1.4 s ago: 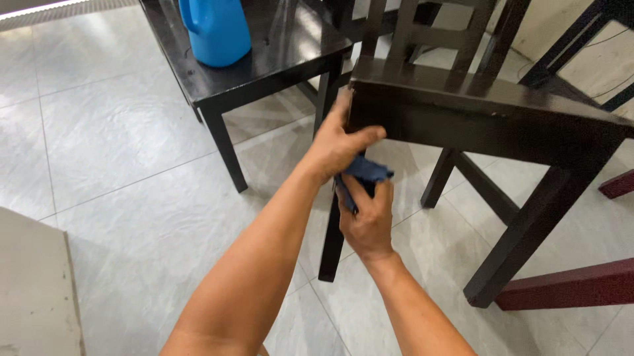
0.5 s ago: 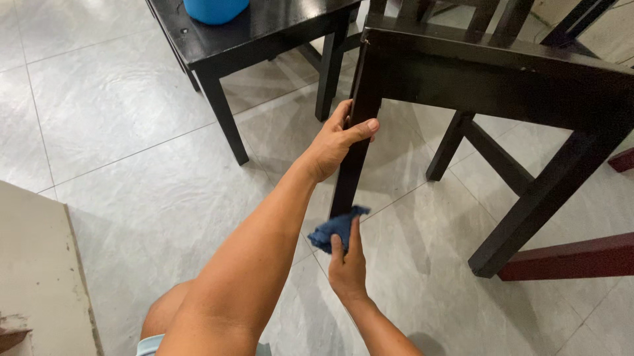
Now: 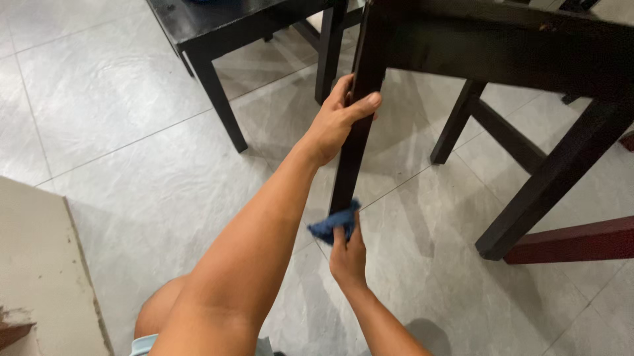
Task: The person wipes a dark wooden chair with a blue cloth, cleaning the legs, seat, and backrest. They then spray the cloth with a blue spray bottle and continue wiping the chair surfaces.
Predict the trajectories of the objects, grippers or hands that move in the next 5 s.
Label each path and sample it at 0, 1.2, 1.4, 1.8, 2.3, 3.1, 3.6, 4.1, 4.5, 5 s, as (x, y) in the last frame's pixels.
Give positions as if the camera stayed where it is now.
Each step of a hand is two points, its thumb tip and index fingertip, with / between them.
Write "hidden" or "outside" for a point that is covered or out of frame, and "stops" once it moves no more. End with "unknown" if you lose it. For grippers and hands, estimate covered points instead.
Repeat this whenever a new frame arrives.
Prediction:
blue cloth: (334, 223) (380, 130) (369, 116) (417, 130) (482, 114) (484, 11) (512, 29) (573, 64) (533, 103) (538, 113)
dark wooden chair: (485, 44) (505, 43) (506, 46) (500, 49) (488, 41) (561, 18) (511, 47) (483, 27) (475, 38) (481, 40)
left hand: (379, 98)/(369, 80) (361, 95)/(365, 87) (361, 97)/(364, 88) (364, 100)/(366, 92) (362, 94)/(363, 91) (461, 48)/outside (489, 27)/outside (557, 97)/(548, 60) (540, 117)/(525, 115) (558, 125)/(535, 125)
right hand: (337, 220)/(353, 202) (395, 124)/(391, 105) (376, 103)/(381, 85) (454, 123)/(436, 108) (530, 95)/(536, 80) (450, 54)/outside (602, 63)/outside (625, 49)/(617, 27) (625, 35)/(607, 25) outside/(631, 33)

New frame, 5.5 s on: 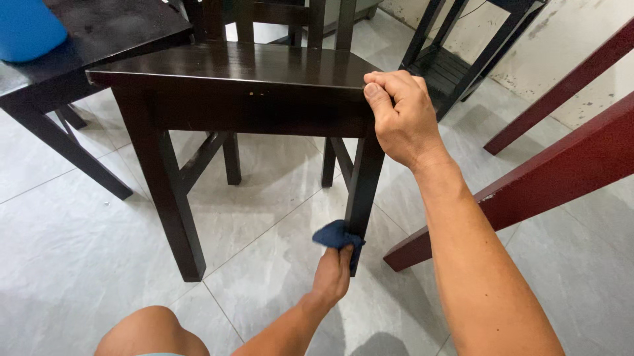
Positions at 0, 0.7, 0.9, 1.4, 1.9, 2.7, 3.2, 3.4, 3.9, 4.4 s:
blue cloth: (337, 236) (370, 98) (381, 98) (435, 133) (383, 132) (371, 179) (354, 240) (354, 228) (351, 261) (372, 208)
dark wooden chair: (253, 94) (249, 96) (251, 88) (258, 89) (262, 75) (261, 76) (262, 81) stops
left hand: (349, 246)/(348, 238) (369, 117)/(355, 98) (374, 125)/(368, 107) (371, 136)/(366, 93) (358, 118)/(374, 64) (375, 157)/(348, 131) (377, 166)/(366, 146) (379, 164)/(364, 142) (378, 172)/(363, 147) (376, 169)/(361, 145)
right hand: (371, 88)/(367, 81) (402, 78)/(371, 90) (388, 116)/(400, 85) (435, 135)/(440, 130) (377, 141)/(383, 135) (352, 193)/(373, 173) (349, 246)/(349, 238) (346, 242)/(355, 234) (340, 269)/(356, 257) (383, 203)/(368, 202)

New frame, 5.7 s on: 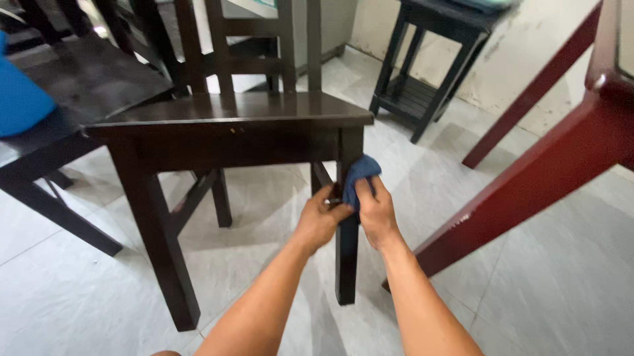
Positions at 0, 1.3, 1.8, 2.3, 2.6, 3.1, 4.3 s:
blue cloth: (361, 178) (372, 145) (340, 167) (346, 190) (340, 193) (339, 181) (285, 184)
dark wooden chair: (243, 131) (245, 152) (229, 166) (237, 171) (225, 177) (220, 176) (236, 156)
left hand: (351, 206)/(342, 186) (211, 191)/(243, 167) (175, 209)/(208, 186) (162, 196)/(203, 168) (146, 211)/(187, 178) (128, 222)/(171, 196) (134, 187)/(151, 187)
right hand: (360, 180)/(351, 181) (378, 134)/(358, 131) (333, 150)/(325, 153) (343, 166)/(336, 167) (344, 164)/(332, 167) (330, 156)/(329, 162) (293, 145)/(292, 151)

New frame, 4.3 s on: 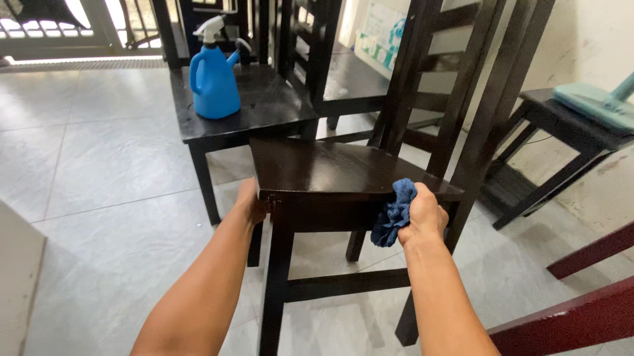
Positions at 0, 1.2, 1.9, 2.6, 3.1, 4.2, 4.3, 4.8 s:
blue cloth: (394, 212) (360, 218) (312, 208) (358, 209) (417, 221) (266, 208) (269, 229) (273, 267)
left hand: (261, 176)/(272, 181) (299, 194)/(289, 183) (282, 177)/(277, 178) (278, 179)/(273, 178) (274, 181)/(269, 182) (256, 176)/(257, 164) (258, 175)/(257, 162) (265, 180)/(262, 169)
right hand: (413, 184)/(409, 188) (376, 210)/(374, 197) (313, 218)/(315, 204) (361, 220)/(367, 208) (416, 216)/(430, 207) (259, 232)/(264, 215) (263, 248)/(266, 233) (276, 253)/(279, 246)

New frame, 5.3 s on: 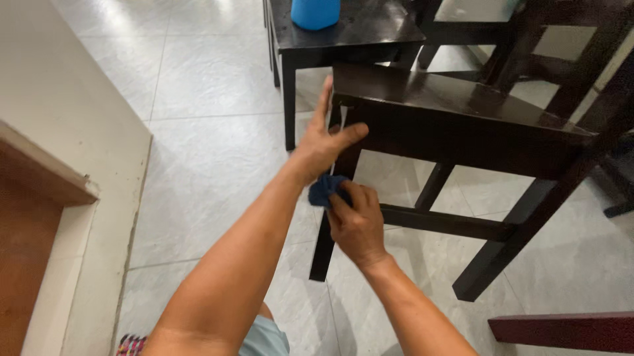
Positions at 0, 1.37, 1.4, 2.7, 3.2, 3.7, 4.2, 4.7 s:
blue cloth: (328, 191) (342, 223) (350, 212) (406, 207) (491, 218) (458, 229) (453, 236) (412, 227)
dark wooden chair: (461, 117) (460, 115) (462, 115) (450, 114) stops
left hand: (366, 129)/(333, 77) (341, 176)/(342, 169) (341, 175)/(343, 169) (335, 169)/(337, 186) (334, 168)/(330, 192) (332, 168)/(326, 193) (333, 170)/(332, 191) (333, 171)/(331, 192)
right hand: (331, 207)/(330, 192) (354, 239)/(349, 229) (360, 226)/(357, 212) (389, 221)/(390, 201) (483, 224)/(497, 223) (468, 218)/(465, 229) (472, 232)/(465, 219) (415, 231)/(408, 224)

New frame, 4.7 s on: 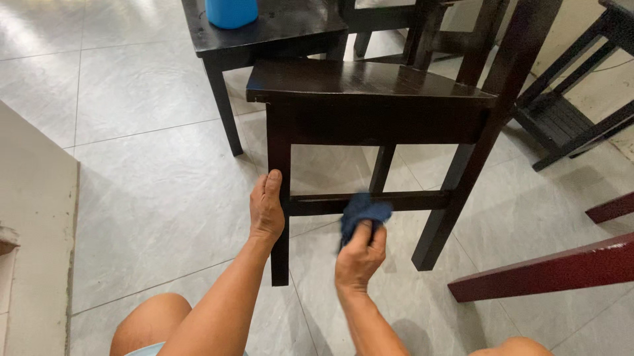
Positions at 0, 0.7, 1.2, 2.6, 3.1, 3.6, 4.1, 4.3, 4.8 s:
blue cloth: (362, 215) (411, 181) (415, 196) (434, 218) (426, 225) (449, 222) (456, 223) (477, 162) (505, 114)
dark wooden chair: (378, 101) (374, 100) (364, 103) (353, 108) (355, 110) stops
left hand: (275, 172)/(279, 194) (273, 171)/(278, 190) (387, 212)/(378, 194) (387, 212)/(386, 192) (398, 213)/(395, 191) (397, 214)/(393, 192) (396, 212)/(391, 191) (395, 213)/(391, 191) (389, 221)/(387, 200)
right hand: (364, 218)/(358, 212) (405, 195)/(413, 184) (414, 213)/(417, 195) (425, 232)/(432, 218) (423, 234)/(429, 226) (447, 230)/(458, 226) (462, 217)/(454, 216) (468, 174)/(476, 164) (498, 115)/(489, 115)

